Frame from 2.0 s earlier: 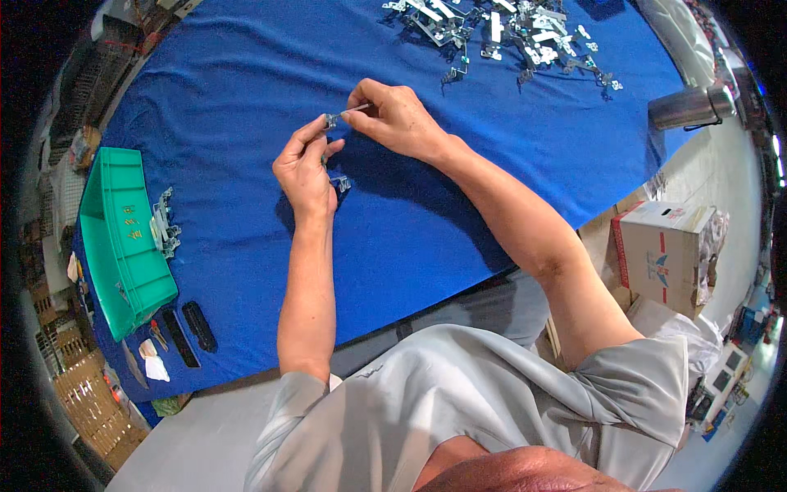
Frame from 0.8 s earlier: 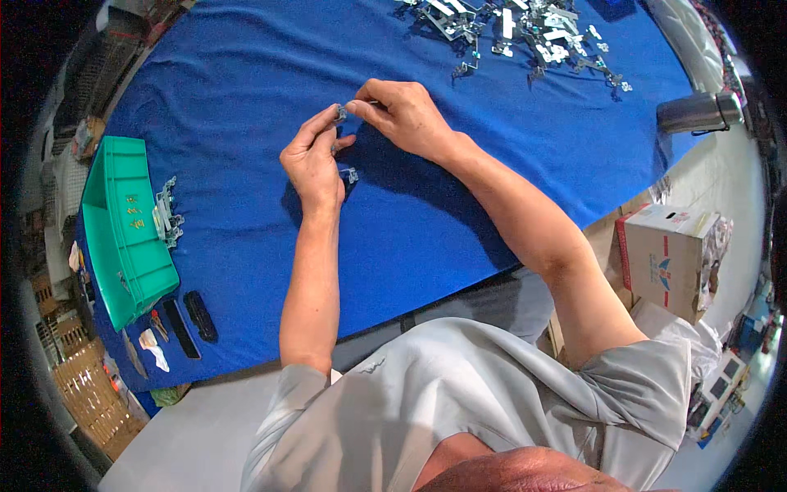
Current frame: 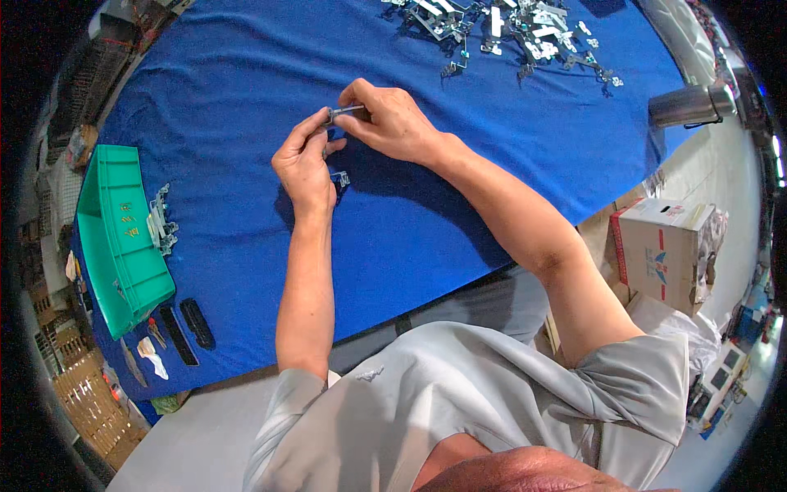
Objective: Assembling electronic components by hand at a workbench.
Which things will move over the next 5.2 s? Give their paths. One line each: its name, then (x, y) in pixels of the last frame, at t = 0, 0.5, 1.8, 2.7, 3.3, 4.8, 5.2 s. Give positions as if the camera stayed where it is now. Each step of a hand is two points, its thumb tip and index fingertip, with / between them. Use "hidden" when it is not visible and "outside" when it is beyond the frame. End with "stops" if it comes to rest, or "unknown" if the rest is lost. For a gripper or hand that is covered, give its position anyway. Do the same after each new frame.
silver metal bracket: (328, 150) (328, 150) (325, 151) (312, 125) (328, 146) stops
left hand: (321, 128)/(324, 109) (322, 126)/(325, 109) (320, 127)/(312, 105) (289, 120)/(287, 101) (319, 114)/(319, 101) (323, 119)/(318, 108) (326, 119)/(322, 109)

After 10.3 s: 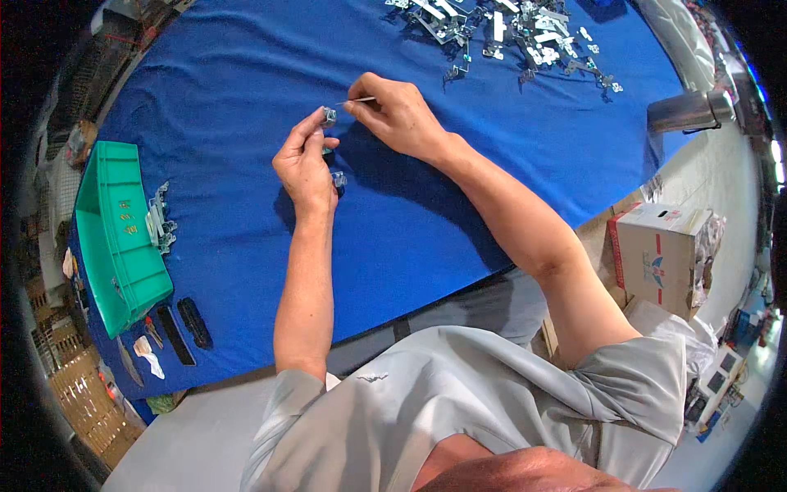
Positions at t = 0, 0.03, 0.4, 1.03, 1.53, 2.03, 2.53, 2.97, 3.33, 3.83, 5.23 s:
silver metal bracket: (327, 150) (328, 150) (332, 151) (331, 152) (330, 151) (323, 152) (165, 211) (170, 231) stops
thin metal pick tool: (359, 101) (359, 101) (356, 108) (354, 111) (354, 110) (358, 100) (367, 89) (378, 88) (412, 138) (488, 147) (489, 136)
left hand: (320, 127)/(324, 111) (321, 127)/(325, 110) (324, 128)/(329, 111) (325, 129)/(330, 111) (324, 127)/(329, 110) (320, 127)/(323, 110) (199, 174)/(203, 159) (238, 190)/(231, 172) outside outside outside
right hand: (348, 112)/(358, 102) (347, 109)/(356, 99) (346, 115)/(351, 105) (343, 114)/(355, 107) (346, 113)/(359, 107) (350, 104)/(358, 98) (358, 96)/(367, 90) (366, 93)/(371, 87) (405, 143)/(410, 132) (473, 147)/(479, 141) (485, 143)/(490, 137)

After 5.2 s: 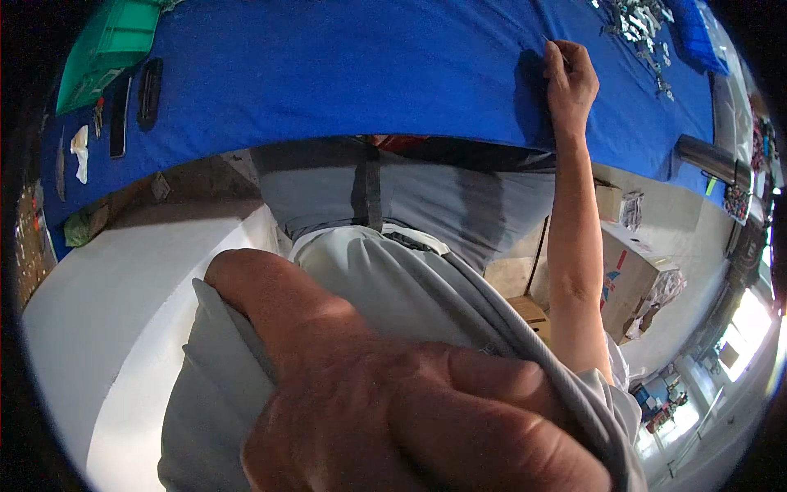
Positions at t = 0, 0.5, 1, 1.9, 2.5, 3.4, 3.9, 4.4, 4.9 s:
left hand: (472, 420)/(447, 427) (449, 394)/(429, 413) (452, 399)/(441, 424) (534, 323)/(499, 350) unknown

